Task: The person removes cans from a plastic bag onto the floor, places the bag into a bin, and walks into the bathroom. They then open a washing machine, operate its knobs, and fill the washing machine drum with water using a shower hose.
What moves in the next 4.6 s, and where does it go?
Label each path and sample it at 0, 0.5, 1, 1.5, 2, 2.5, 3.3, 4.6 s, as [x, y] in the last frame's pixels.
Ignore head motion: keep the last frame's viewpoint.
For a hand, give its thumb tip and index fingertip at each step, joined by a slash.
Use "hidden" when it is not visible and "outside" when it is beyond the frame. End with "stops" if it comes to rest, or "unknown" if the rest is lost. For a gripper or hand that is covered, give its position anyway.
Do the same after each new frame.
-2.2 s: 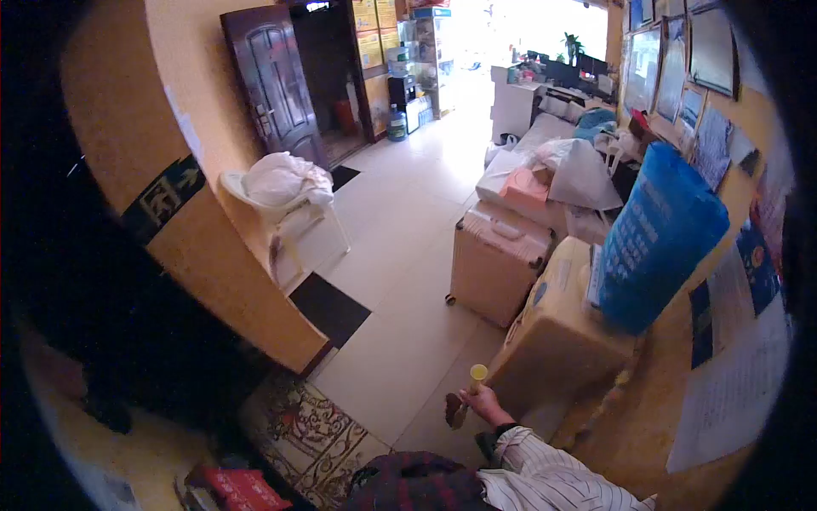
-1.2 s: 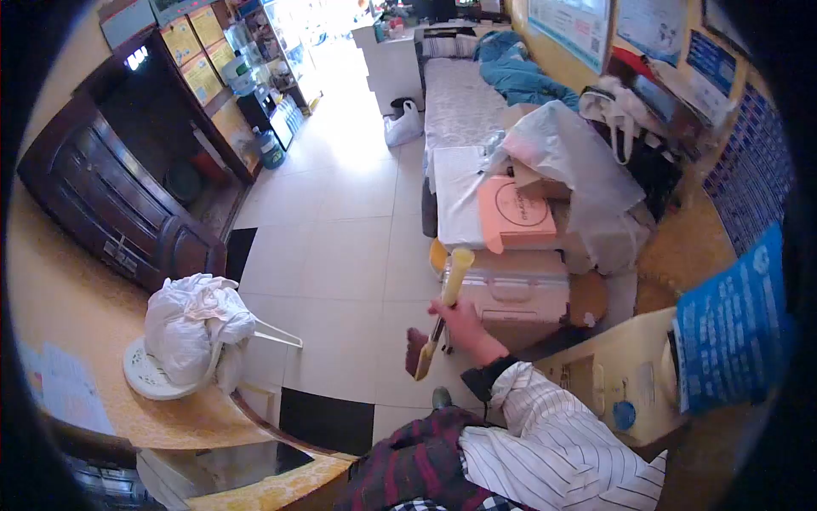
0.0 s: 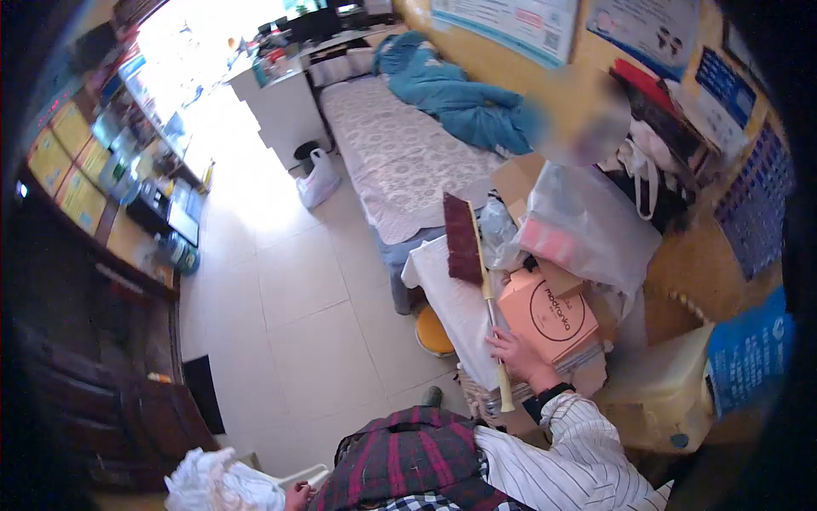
white cloth bundle with dark straps: hidden hidden hidden [263, 344] [225, 339] [215, 334] [176, 332] [188, 349]
left hand: [307, 484]/[308, 482] [272, 311]/[274, 305] [342, 288]/[349, 278] [313, 186]/[328, 164] [231, 212]/[237, 182] [210, 236]/[210, 212] [241, 280]/[239, 264] [270, 415]/[256, 405]
right hand: [500, 355]/[494, 351] [438, 318]/[433, 311] [479, 364]/[479, 357] [185, 416]/[174, 385] [181, 421]/[182, 402] [189, 425]/[196, 419] [179, 423]/[190, 409] [201, 398]/[216, 393]

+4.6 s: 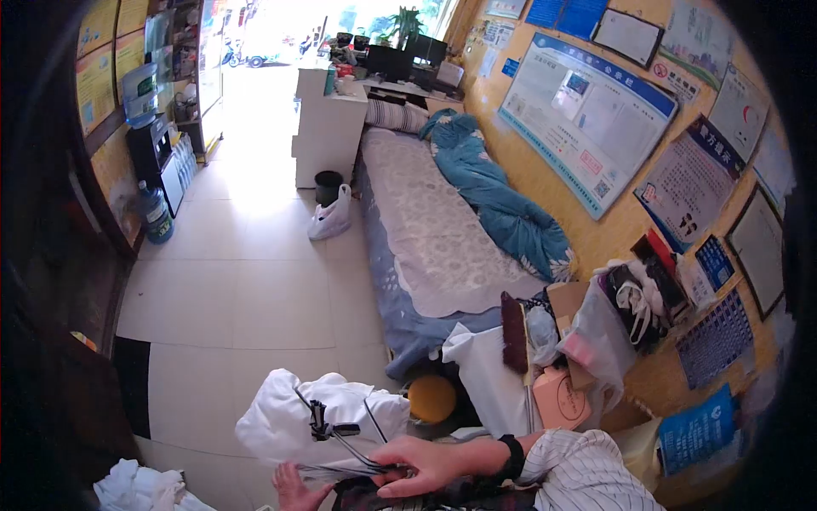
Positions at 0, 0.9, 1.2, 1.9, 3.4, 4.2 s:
white cloth bundle with dark straps: [319, 419] [372, 416] [382, 419] [391, 431] [410, 439] [453, 466]
left hand: [320, 478]/[302, 465] [382, 462]/[379, 463] [395, 470]/[380, 471] [392, 475]/[383, 471] [376, 450]/[359, 448] [451, 508]/[431, 504]
right hand: [382, 490]/[385, 478] [383, 462]/[390, 456] [391, 470]/[394, 467] [521, 446]/[512, 443] [477, 497]/[473, 497] [410, 495]/[435, 458]

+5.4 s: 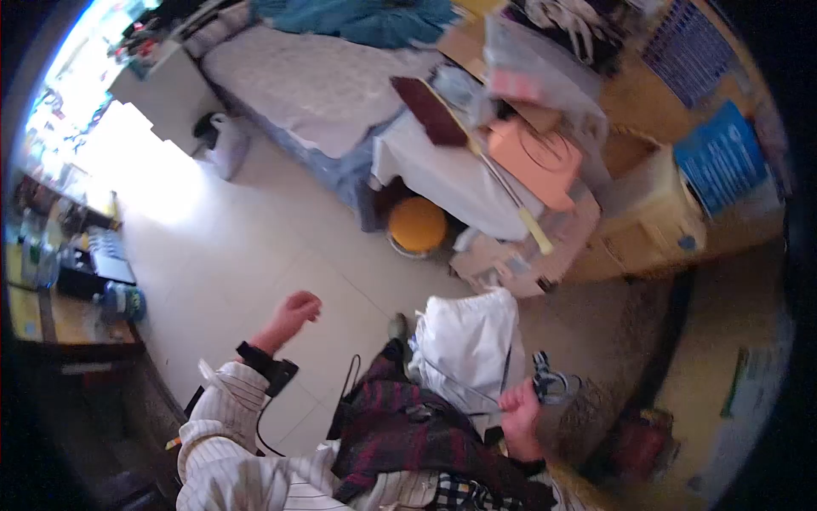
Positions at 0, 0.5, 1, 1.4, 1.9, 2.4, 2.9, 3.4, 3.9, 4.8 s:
white cloth bundle with dark straps: [466, 347] [522, 367] [570, 337] [638, 318] [675, 172] [675, 103] [648, 125] [620, 127] [609, 141] [620, 136]
left hand: [321, 302]/[323, 304] [457, 312]/[461, 311] [499, 334]/[503, 321] [532, 352]/[545, 335] [607, 252]/[612, 235] [631, 188]/[633, 184] [636, 173]/[637, 171] [616, 172]/[616, 173] [609, 172]/[610, 176] [569, 179]/[566, 182]
right hand: [531, 375]/[522, 400] [644, 417]/[622, 439] unknown

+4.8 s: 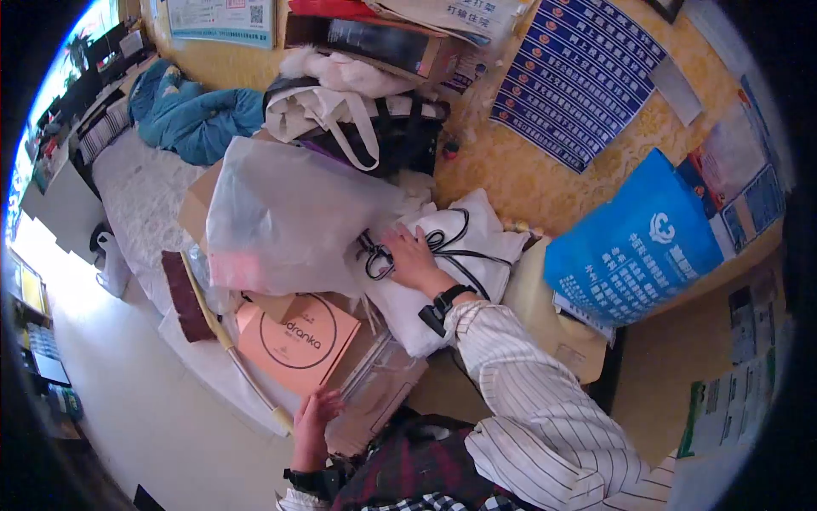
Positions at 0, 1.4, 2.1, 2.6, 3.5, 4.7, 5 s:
long-handled brush with maroon bristles: [220, 332] [224, 320] [465, 276] [467, 256] hidden hidden hidden
white cloth bundle with dark straps: [447, 271] [439, 298] [439, 298] [439, 298] hidden hidden hidden
left hand: [315, 393]/[325, 385] [224, 505]/[231, 498] outside/[265, 506] outside [111, 471]/[117, 470] [46, 263]/[49, 266] [43, 265]/[46, 269]
right hand: [391, 269]/[384, 235] [309, 421]/[312, 407] [423, 332]/[423, 325] [456, 307]/[456, 308] [145, 277]/[142, 264] [172, 250]/[181, 250] [124, 204]/[129, 204]

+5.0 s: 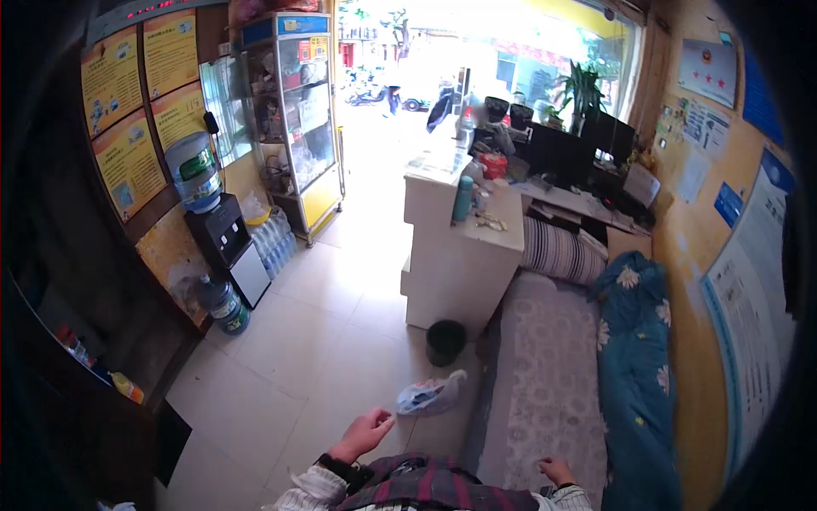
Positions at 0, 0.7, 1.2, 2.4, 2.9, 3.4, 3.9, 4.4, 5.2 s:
crushed blue drink can: hidden hidden hidden hidden [414, 389] [397, 432] [368, 434] stops
crushed blue drink can: hidden hidden hidden hidden hidden [396, 373] [409, 392] [422, 408] hidden
left hand: [393, 419]/[388, 414] [405, 361]/[398, 363] [415, 399]/[403, 397] [398, 380]/[403, 380] [388, 377]/[394, 377] [385, 372]/[391, 372] [393, 383]/[397, 383] [396, 384]/[401, 382] [387, 370]/[391, 369]
right hand: [540, 463]/[540, 462] [494, 373]/[497, 375] [457, 373]/[459, 371] [418, 391]/[417, 387] [427, 394]/[427, 390] [395, 429]/[397, 426] [401, 402]/[404, 398] [424, 408]/[424, 407] [402, 404]/[406, 406]

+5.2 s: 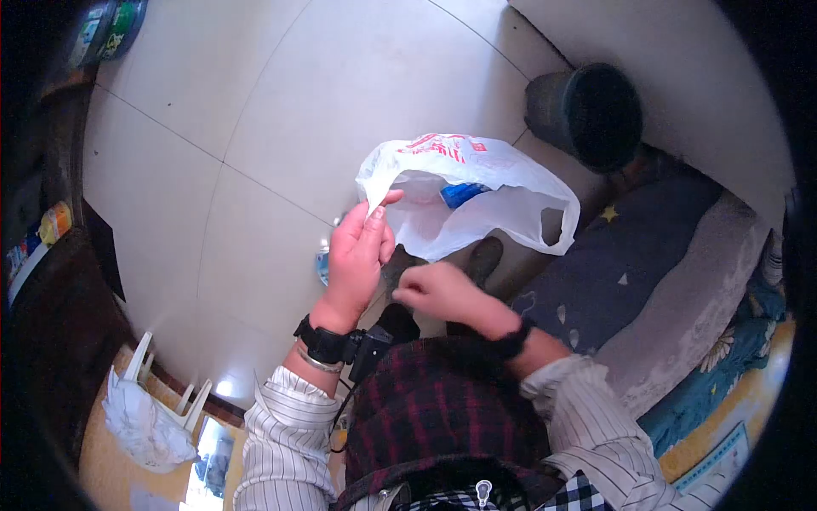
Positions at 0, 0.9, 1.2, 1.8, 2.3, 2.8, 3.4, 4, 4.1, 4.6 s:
white plastic bag with red print: [462, 189] [452, 201] [448, 208] [458, 192] [547, 204] [623, 161] [624, 141] [603, 126] [568, 125] [561, 139]
crushed blue drink can: [462, 194] [450, 236] [442, 319] [411, 262] [392, 228] stops
left hand: [383, 206]/[403, 191] [393, 239]/[413, 222] [367, 196]/[392, 180] [431, 264]/[443, 242] [496, 402]/[519, 371] [481, 182]/[482, 180] [566, 248]/[535, 183] [513, 197]/[512, 188] [502, 171]/[502, 166] [530, 127]/[524, 122]
right hand: [404, 286]/[411, 280] [473, 240]/[469, 229] [464, 310]/[462, 305] [505, 247]/[534, 218] [649, 304]/[643, 275] [670, 214]/[662, 194] [684, 208]/[675, 201] [676, 142]/[690, 97] [606, 124]/[607, 91] [597, 121]/[596, 123]

